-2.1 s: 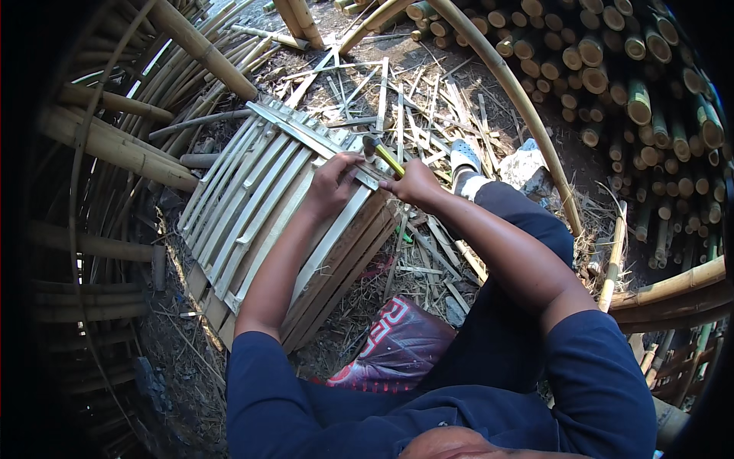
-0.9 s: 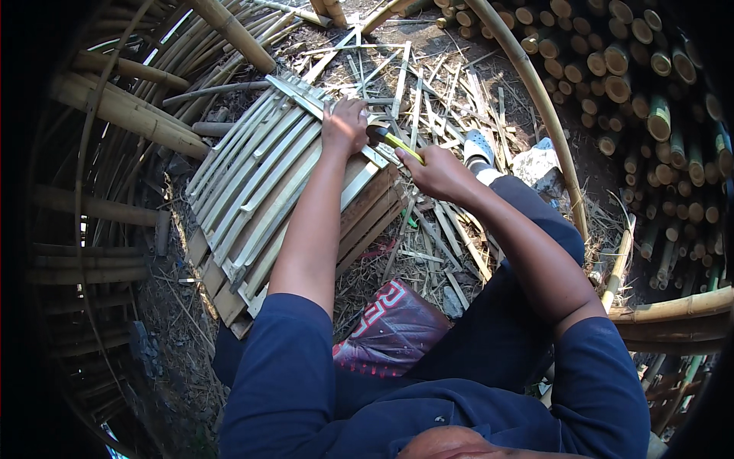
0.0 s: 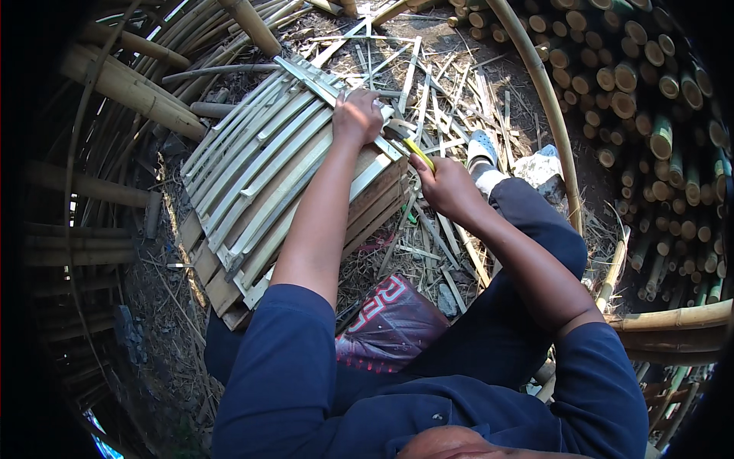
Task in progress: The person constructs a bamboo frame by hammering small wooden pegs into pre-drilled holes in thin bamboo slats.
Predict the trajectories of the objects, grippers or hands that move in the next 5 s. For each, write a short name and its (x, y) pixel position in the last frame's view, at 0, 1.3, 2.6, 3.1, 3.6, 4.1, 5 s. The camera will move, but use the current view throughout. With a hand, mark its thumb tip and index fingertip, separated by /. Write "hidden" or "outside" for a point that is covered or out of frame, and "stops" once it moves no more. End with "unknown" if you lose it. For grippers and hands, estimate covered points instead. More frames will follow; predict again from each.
claw hammer with yellow and black handle: (421, 156) (419, 144) (398, 125) (414, 125) (413, 123) (416, 130) (422, 150)
left hand: (373, 104)/(377, 93) (377, 105)/(377, 93) (373, 109)/(375, 101) (375, 101)/(378, 93) (373, 128)/(375, 119) (391, 151)/(386, 144) (390, 155)/(384, 148)
right hand: (413, 158)/(430, 184) (404, 150)/(414, 156) (380, 145)/(389, 142) (394, 153)/(404, 143) (393, 153)/(404, 146) (396, 153)/(411, 148) (421, 149)/(444, 187)

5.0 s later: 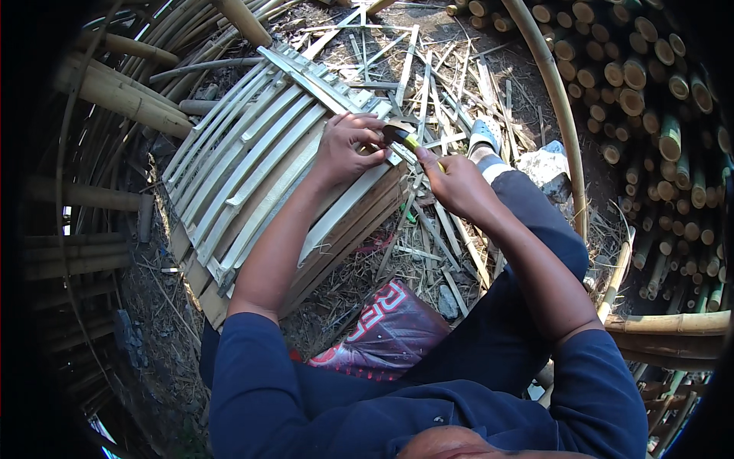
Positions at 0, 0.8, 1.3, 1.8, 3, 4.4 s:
claw hammer with yellow and black handle: (422, 153) (423, 163) (472, 123) (499, 131) (430, 191) (430, 191)
whitish-grey stone block: (544, 172) (544, 172) (544, 172) (544, 172) (546, 175) (455, 93)
thin bamboo cross slat: (326, 98) (328, 96) (330, 101) (336, 102) (343, 103) (342, 99)
right hand: (420, 150)/(446, 191) (413, 157)/(443, 195) (455, 129)/(483, 156) (507, 145)/(505, 142) (532, 185)/(553, 205) (451, 87)/(469, 84)

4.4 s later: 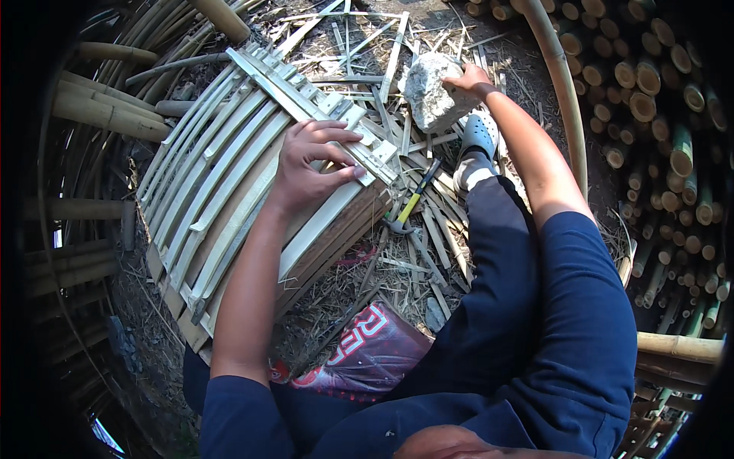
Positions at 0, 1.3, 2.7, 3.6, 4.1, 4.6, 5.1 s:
claw hammer with yellow and black handle: (413, 201) (413, 201) (411, 193) (386, 224) (394, 254) (469, 169) (393, 159)
whitish-grey stone block: (438, 91) (423, 205) stops
thin bamboo cross slat: (299, 112) (281, 103) (285, 114) stops
left hand: (356, 178)/(345, 173) (364, 153)/(356, 144) (363, 162)/(353, 156) (363, 161)/(352, 158) (370, 157)/(358, 156) (364, 159)/(353, 159) (363, 161)/(347, 163)
right hand: (434, 84)/(455, 80) (598, 291)/(586, 284) (401, 207)/(402, 197) (392, 240)/(394, 237) (398, 266)/(386, 257) (459, 196)/(454, 190) (396, 172)/(411, 184)

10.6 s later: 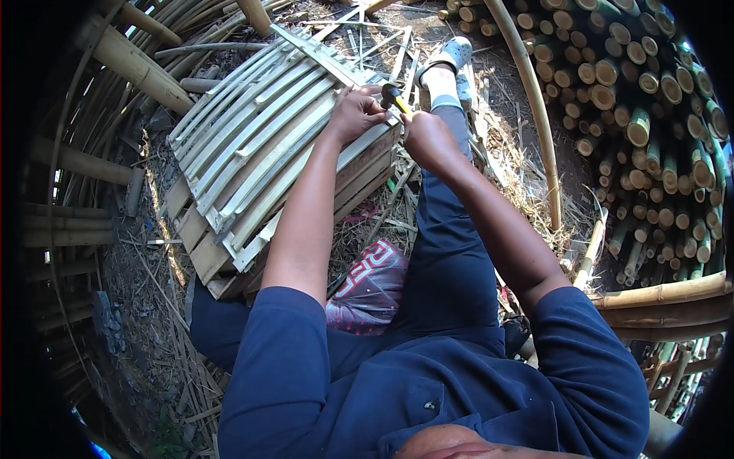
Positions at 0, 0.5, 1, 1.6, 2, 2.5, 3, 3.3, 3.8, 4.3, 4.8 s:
claw hammer with yellow and black handle: (404, 108) (403, 109) (405, 110) (404, 114) (412, 105) (417, 112) (425, 120) (427, 120) (409, 117) (411, 115) (416, 116)
left hand: (391, 117)/(379, 119) (390, 118)/(378, 119) (390, 119)/(377, 120) (389, 118)/(376, 120) (390, 119)/(378, 119) (384, 118)/(379, 116) (372, 107)/(376, 97) (381, 81)/(375, 85) (375, 90)/(383, 74) (376, 89)/(385, 70) (383, 91)/(385, 73)
right hand: (402, 115)/(415, 134) (406, 117)/(416, 132) (405, 117)/(414, 133) (402, 119)/(412, 132) (406, 117)/(413, 133) (411, 120)/(418, 136) (422, 128)/(428, 146) (427, 129)/(432, 145) (412, 126)/(423, 137) (399, 124)/(420, 131) (390, 125)/(413, 130)

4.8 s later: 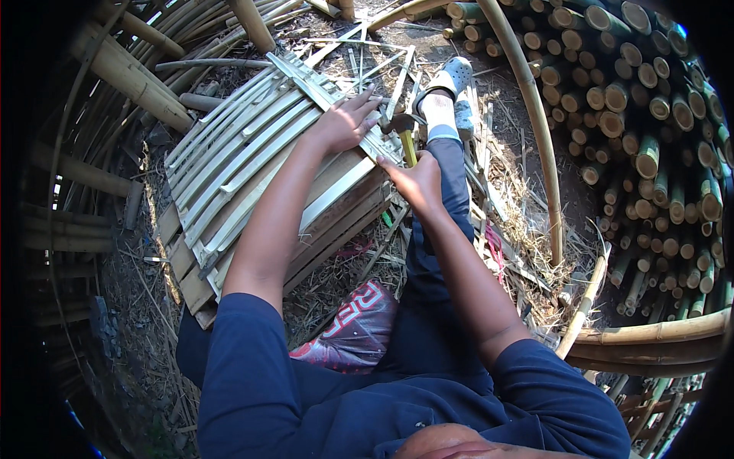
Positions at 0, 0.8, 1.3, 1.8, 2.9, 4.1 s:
left hand: (376, 121)/(379, 99) (352, 145)/(361, 137) (360, 117)/(359, 114) (362, 105)/(345, 92) (364, 106)/(349, 98) (362, 105)/(350, 98)
right hand: (381, 160)/(406, 164) (378, 159)/(387, 172) (377, 159)/(388, 169) (377, 160)/(390, 171) (405, 165)/(419, 179) (404, 165)/(416, 181)

